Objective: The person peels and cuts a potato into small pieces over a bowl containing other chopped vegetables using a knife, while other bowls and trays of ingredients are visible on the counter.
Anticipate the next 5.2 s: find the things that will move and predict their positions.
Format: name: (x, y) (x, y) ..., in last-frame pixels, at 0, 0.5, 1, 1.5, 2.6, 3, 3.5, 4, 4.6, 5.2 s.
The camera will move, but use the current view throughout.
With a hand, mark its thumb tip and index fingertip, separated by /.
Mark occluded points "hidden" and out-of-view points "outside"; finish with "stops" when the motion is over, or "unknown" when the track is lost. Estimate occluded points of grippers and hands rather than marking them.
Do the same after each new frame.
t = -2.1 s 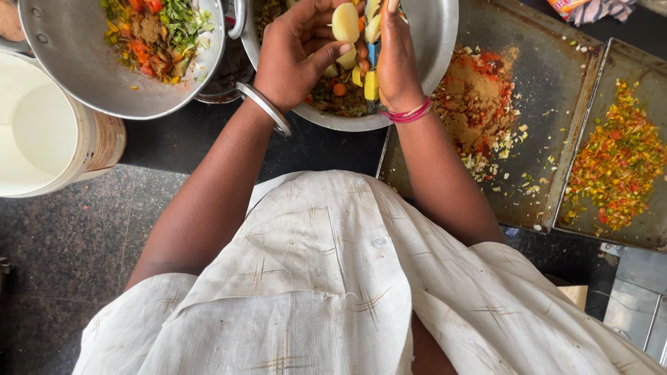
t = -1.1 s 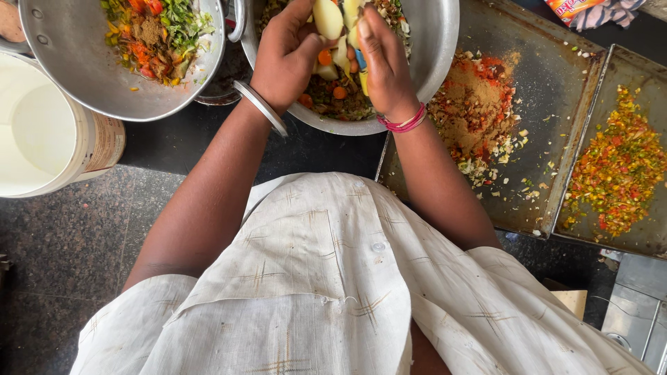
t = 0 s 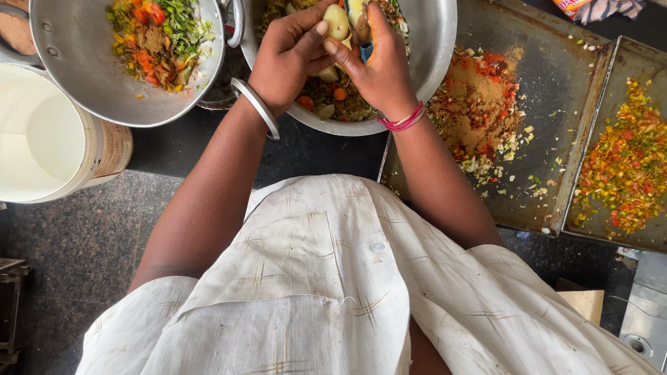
knife with yellow and blue handle: (363, 42) (360, 41) (354, 29) (350, 28) (345, 26) (350, 34) (357, 44) (364, 54) (351, 30) hidden
left hand: (324, 27)/(341, 4) (324, 28)/(343, 9) (323, 32)/(339, 5) (324, 32)/(342, 11) (322, 30)/(341, 20) (321, 30)/(341, 23) (324, 32)/(343, 23) (325, 30)/(346, 18) (319, 24)/outside (323, 27)/(337, 1)
right hand: (327, 43)/(349, 14) (324, 48)/(344, 9) (324, 47)/(345, 14) (324, 49)/(344, 19) (325, 45)/(338, 31) (328, 41)/(336, 31) (335, 37)/(336, 28) (336, 39)/(339, 24) (351, 39)/outside (352, 50)/outside

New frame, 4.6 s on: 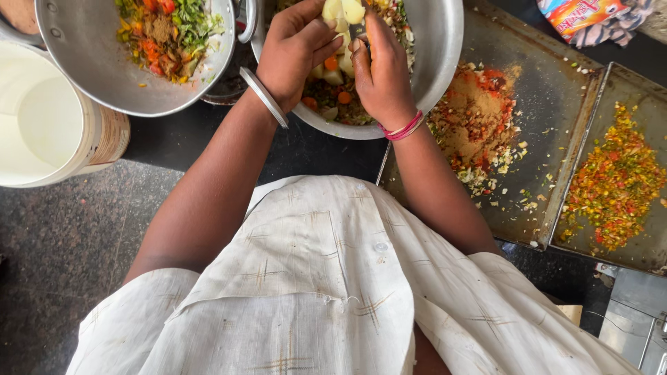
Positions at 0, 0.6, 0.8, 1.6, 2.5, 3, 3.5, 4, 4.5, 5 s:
knife with yellow and blue handle: (359, 33) hidden hidden hidden (367, 42) (373, 49) (374, 45) (368, 37) (356, 26) (373, 28)
peeled potato piece: (340, 12) (340, 18) (341, 18) (331, 10) (339, 24) (349, 24) (341, 23) (340, 24) (334, 13) hidden
left hand: (328, 26)/(344, 3) (331, 29)/(346, 4) (328, 30)/(345, 1) (320, 19)/outside (337, 28)/(326, 4) (344, 31)/(327, 14) (335, 26)/(329, 13) (337, 29)/outside (336, 27)/(330, 9) (337, 24)/(327, 5)
right hand: (358, 42)/(362, 3) (357, 54)/(360, 2) (359, 48)/(358, 4) (370, 31)/outside (360, 44)/(363, 0) (360, 47)/(366, 3) (361, 40)/(367, 7) (361, 40)/(368, 0) (358, 41)/outside (366, 39)/outside

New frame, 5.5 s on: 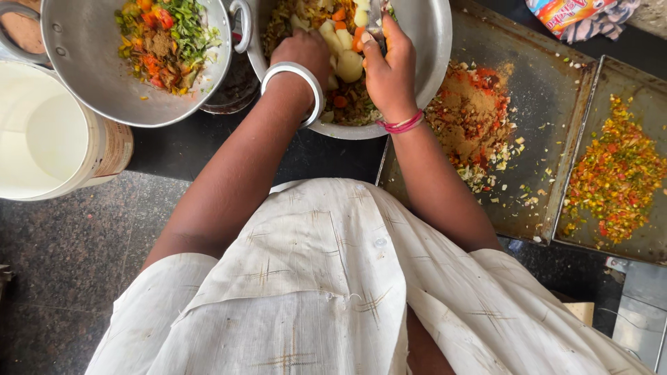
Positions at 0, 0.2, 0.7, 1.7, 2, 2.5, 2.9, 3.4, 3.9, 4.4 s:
knife with yellow and blue handle: (376, 26) (377, 23) (379, 28) (365, 34) (365, 27) (369, 30) (363, 31) (366, 22) (365, 16) (362, 15)
left hand: (325, 72)/(310, 40) (324, 65)/(313, 39) (322, 72)/(316, 51) (325, 10)/(343, 6) (330, 24)/outside (332, 24)/(350, 3) (333, 25)/(353, 5) (333, 29)/(354, 10) (334, 33)/(353, 10) (339, 34)/(356, 9)
right hand: (368, 38)/(364, 18) (367, 35)/(362, 25) (366, 37)/(360, 27) (327, 61)/(354, 9) (323, 67)/(358, 5) (325, 62)/(364, 7) (315, 76)/(367, 8) (316, 74)/(367, 4) (319, 65)/(369, 3) (318, 65)/(360, 17)

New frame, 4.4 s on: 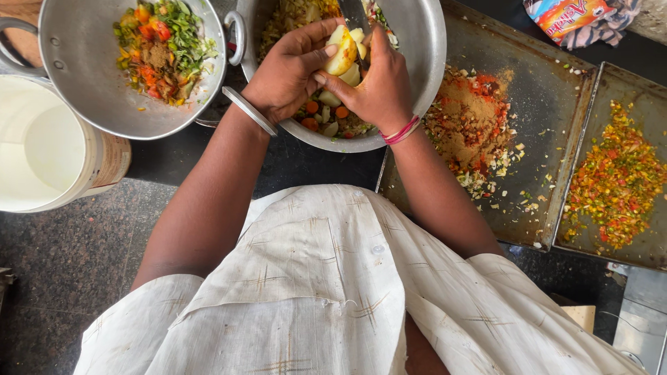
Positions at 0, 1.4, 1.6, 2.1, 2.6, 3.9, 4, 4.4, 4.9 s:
knife with yellow and blue handle: (360, 28) (348, 37) (345, 34) (335, 39) hidden (347, 26) (347, 24) hidden hidden
left hand: (337, 46)/(354, 22) (331, 42)/(347, 28) (333, 36)/(344, 34) (323, 35)/(338, 25) (329, 34)/(346, 17) (331, 40)/(346, 27) (331, 38)/(348, 27) (328, 32)/(347, 22) (331, 32)/(343, 18)
right hand: (317, 76)/(358, 30) (319, 72)/(346, 37) (320, 70)/(345, 44) (327, 60)/(341, 58) (327, 75)/(364, 28) (330, 56)/(346, 37) (333, 53)/(344, 41) (329, 63)/(351, 40) (347, 47)/(355, 27)

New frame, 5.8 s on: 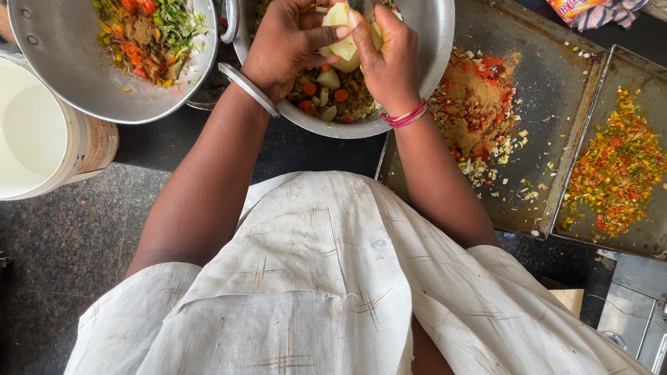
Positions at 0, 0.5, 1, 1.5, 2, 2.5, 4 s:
knife with yellow and blue handle: (365, 12) (381, 15) (358, 30) (376, 20) (342, 13) (324, 21) (339, 9)
peeled potato with yellow stain: (341, 31) (328, 13) (315, 1) (314, 3) (308, 8) (304, 10) outside
left hand: (342, 32)/outside (323, 6)/outside (316, 7)/outside (312, 8)/outside outside outside outside
right hand: (351, 17)/(360, 27) (371, 14)/outside (355, 51)/outside (363, 23)/(367, 8) (348, 33)/(351, 34) (338, 53)/(337, 20) (348, 40)/(351, 9)

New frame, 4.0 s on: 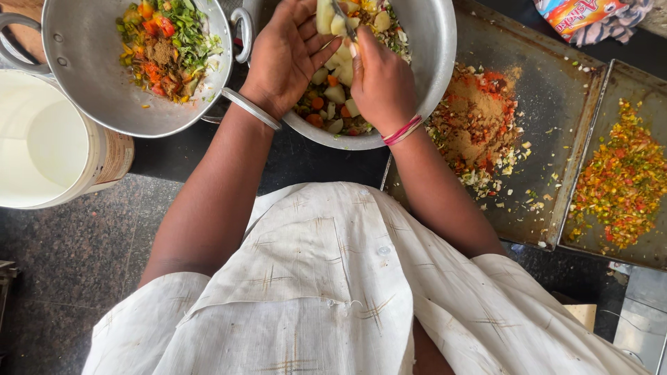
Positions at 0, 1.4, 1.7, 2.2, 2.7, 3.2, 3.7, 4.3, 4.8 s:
knife with yellow and blue handle: (348, 27) (400, 36) (400, 42) (402, 46) (401, 39) (400, 36) (408, 24) (343, 4) (332, 10)
small peeled potato slice: (355, 73) (355, 73) (355, 73) (355, 73) (358, 69) (361, 64) (364, 59) (325, 11) (323, 11)
left hand: outside (356, 47)/(349, 26) (348, 88)/(367, 52) (351, 70)/(364, 48) (353, 84)/(349, 69) (356, 80)/(356, 67) (364, 74)/(357, 51) (315, 6)/outside (314, 12)/outside
right hand: (355, 56)/(359, 27) (400, 25)/(385, 35) (410, 24)/(390, 31) (408, 26)/(390, 34) (402, 26)/(385, 33) (398, 27)/(386, 35) (409, 20)/(392, 28) (354, 49)/(358, 52) (350, 56)/(354, 37)

